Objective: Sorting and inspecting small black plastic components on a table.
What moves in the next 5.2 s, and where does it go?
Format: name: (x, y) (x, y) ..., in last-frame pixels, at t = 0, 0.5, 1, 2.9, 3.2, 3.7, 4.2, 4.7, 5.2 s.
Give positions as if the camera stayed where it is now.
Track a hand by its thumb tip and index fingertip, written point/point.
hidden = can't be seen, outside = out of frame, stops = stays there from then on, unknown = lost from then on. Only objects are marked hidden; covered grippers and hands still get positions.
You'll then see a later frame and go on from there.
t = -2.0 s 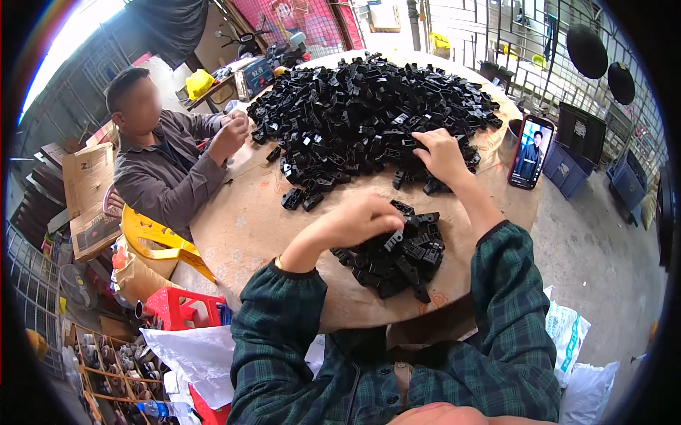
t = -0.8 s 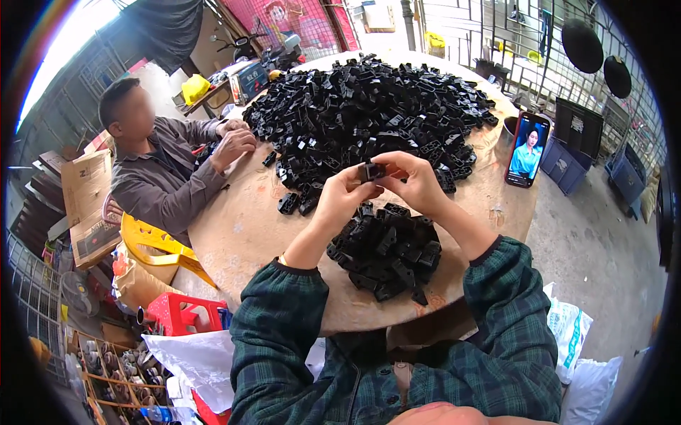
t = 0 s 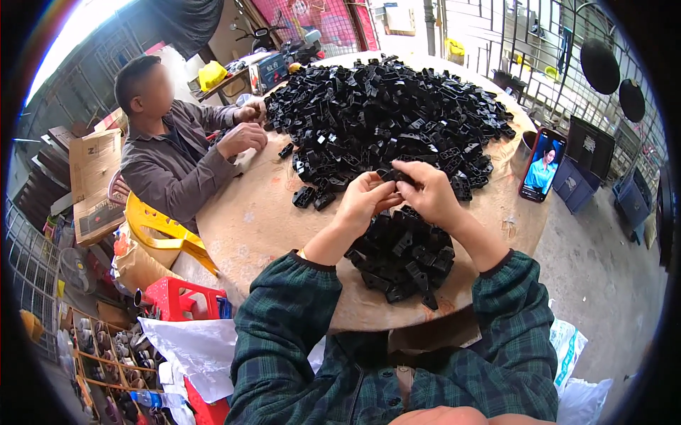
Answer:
black plastic clip: hidden hidden hidden (385, 158) (385, 170) (384, 174) (395, 185) (392, 182) (396, 198)
left hand: (389, 180)/(387, 175) (391, 184)/(388, 170) (388, 181)/(385, 165) (382, 166)/(380, 157) (379, 168)/(382, 159) (370, 162)/(369, 150) (387, 174)/(391, 166) (398, 195)/(394, 173) (399, 211)/(403, 194)
right hand: (398, 184)/(396, 159) (402, 180)/(397, 157) (404, 178)/(402, 156) (393, 164)/(389, 146) (389, 181)/(386, 157) (406, 177)/(391, 163) (406, 184)/(399, 171) (404, 184)/(397, 166) (410, 188)/(402, 185)

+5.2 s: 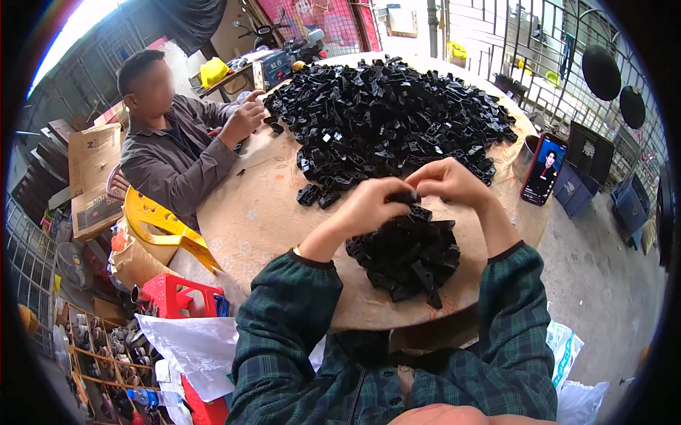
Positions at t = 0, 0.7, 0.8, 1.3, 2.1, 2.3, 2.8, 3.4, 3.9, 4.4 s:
black plastic clip: hidden (414, 131) (414, 130) (431, 154) (402, 174) (400, 165) (394, 167) (403, 167) (396, 172) (380, 186)
left hand: (406, 211)/(410, 194) (371, 188)/(380, 172) (372, 186)/(378, 168) (364, 182)/(363, 169) (353, 181)/(355, 171) (378, 163)/(375, 161) (394, 176)/(389, 162) (395, 174)/(396, 156) (402, 182)/(396, 158) (391, 193)/(390, 180)
right hand: (418, 189)/(410, 185) (414, 136)/(414, 128) (416, 137)/(415, 128) (439, 154)/(425, 137) (411, 182)/(407, 166) (412, 178)/(408, 161) (406, 182)/(406, 169) (414, 181)/(417, 168) (409, 187)/(413, 172) (439, 161)/(431, 153)

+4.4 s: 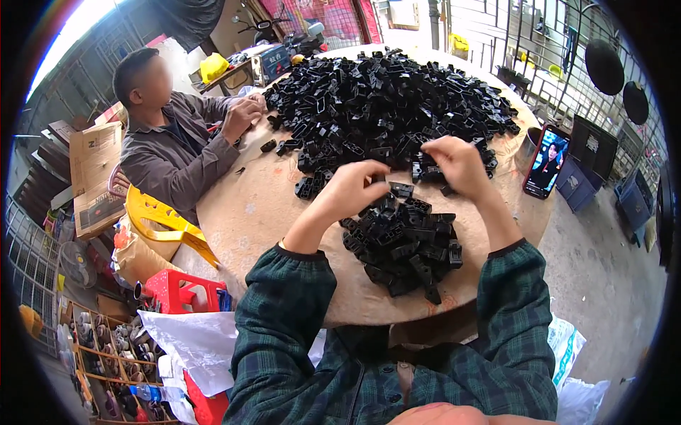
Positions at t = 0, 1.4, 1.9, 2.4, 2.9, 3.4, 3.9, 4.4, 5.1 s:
black plastic clip: hidden (396, 159) (391, 169) (405, 214) hidden hidden hidden hidden hidden
black plastic clip: hidden hidden hidden hidden (420, 164) (402, 171) (383, 171) (384, 178) (386, 210)
left hand: (387, 186)/(386, 173) (389, 166)/(389, 149) (389, 167)/(394, 155) (410, 226)/(412, 207) (329, 179)/(325, 175) (334, 174)/(333, 162) (387, 186)/(382, 162) (377, 180)/(375, 158) (390, 217)/(396, 196)
right hand: (436, 153)/(427, 145) (405, 165)/(403, 148) (399, 174)/(397, 157) (444, 163)/(447, 152) (421, 171)/(419, 159) (408, 174)/(406, 165) (397, 178)/(392, 165) (387, 188)/(388, 158) (437, 150)/(433, 139)

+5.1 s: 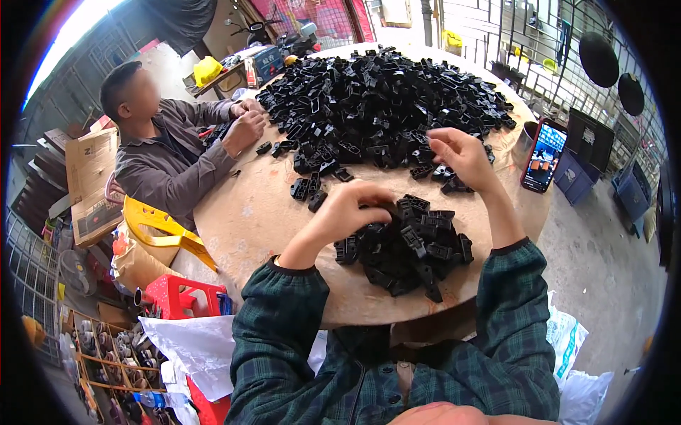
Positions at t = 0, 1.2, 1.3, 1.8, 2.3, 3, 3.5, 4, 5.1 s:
black plastic clip: hidden (385, 170) (386, 168) (369, 176) (391, 206) hidden hidden hidden hidden
black plastic clip: hidden hidden hidden hidden hidden (420, 173) (417, 155) (418, 152) (392, 160)
left hand: (387, 217)/(393, 195) (377, 174)/(385, 159) (377, 178)/(379, 159) (375, 173)/(377, 166) (393, 215)/(397, 192) (368, 170)/(373, 147) (392, 160)/(386, 149) (409, 160)/(411, 141) (397, 155)/(400, 154)
right hand: (433, 148)/(429, 137) (395, 172)/(395, 154) (394, 173)/(395, 155) (385, 194)/(383, 170) (444, 155)/(444, 148) (424, 178)/(421, 168) (424, 156)/(418, 138) (428, 147)/(425, 138) (403, 170)/(399, 156)

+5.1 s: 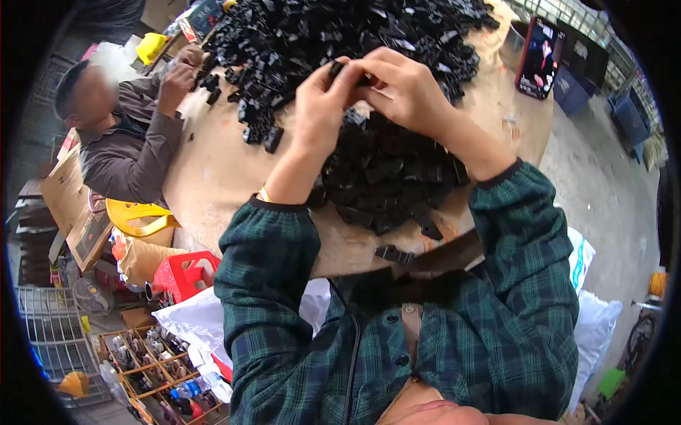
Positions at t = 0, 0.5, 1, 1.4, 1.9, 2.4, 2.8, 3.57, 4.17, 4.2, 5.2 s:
black plastic clip: (349, 74) (355, 74) (358, 70) (342, 76) (322, 82) hidden hidden hidden hidden hidden hidden
brown sack: (442, 260) (442, 260) (442, 260) (442, 260) (442, 260) (442, 260) (446, 257) (451, 256) (454, 257) (456, 255) (451, 287)
left hand: (354, 67)/(359, 65) (351, 81)/(355, 68) (352, 81)/(354, 63) (348, 81)/(349, 63) (342, 70)/(339, 60) (344, 78)/(343, 71) (241, 82)/(265, 68) (417, 336)/(445, 304) (379, 292)/(380, 286) (394, 278)/(395, 271) (383, 307)/(396, 294)
right hand: (365, 83)/(356, 68) (376, 77)/(365, 55) (378, 76)/(366, 54) (366, 89)/(354, 69) (568, 202)/(546, 185) (406, 281)/(389, 273) (401, 274)/(395, 262) (409, 287)/(409, 284) (425, 276)/(429, 264) (422, 276)/(426, 264) (430, 167)/(419, 120)

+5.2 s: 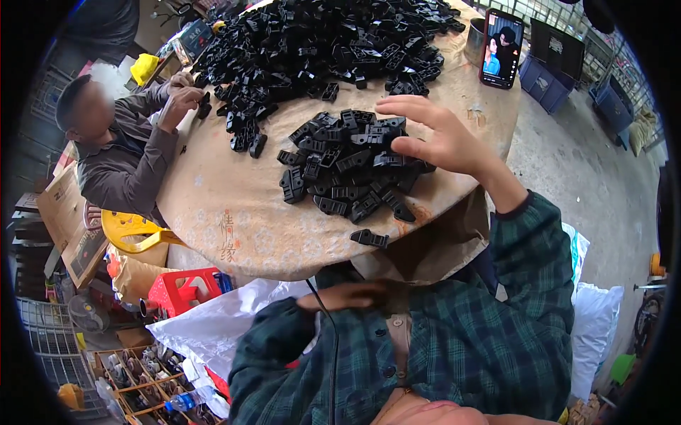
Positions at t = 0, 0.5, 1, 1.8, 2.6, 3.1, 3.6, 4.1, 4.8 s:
small heap of black plastic clips: (351, 165) (346, 166) (394, 186) (361, 155) (415, 220) hidden hidden hidden hidden
left hand: (372, 303)/(384, 291) (334, 269)/(297, 182) (403, 253)/(409, 181) (326, 146)/(312, 107) (424, 213)/(419, 163) (439, 254)/(457, 225) (362, 138)/(365, 119) (413, 255)/(431, 237) (362, 132)/(345, 109)
right hand: (395, 148)/(383, 110) (366, 161)/(351, 126) (431, 202)/(423, 166) (425, 153)/(426, 121) (421, 219)/(419, 182) (453, 258)/(455, 240) (419, 239)/(405, 197) (457, 251)/(458, 239) (386, 49)/(396, 40)

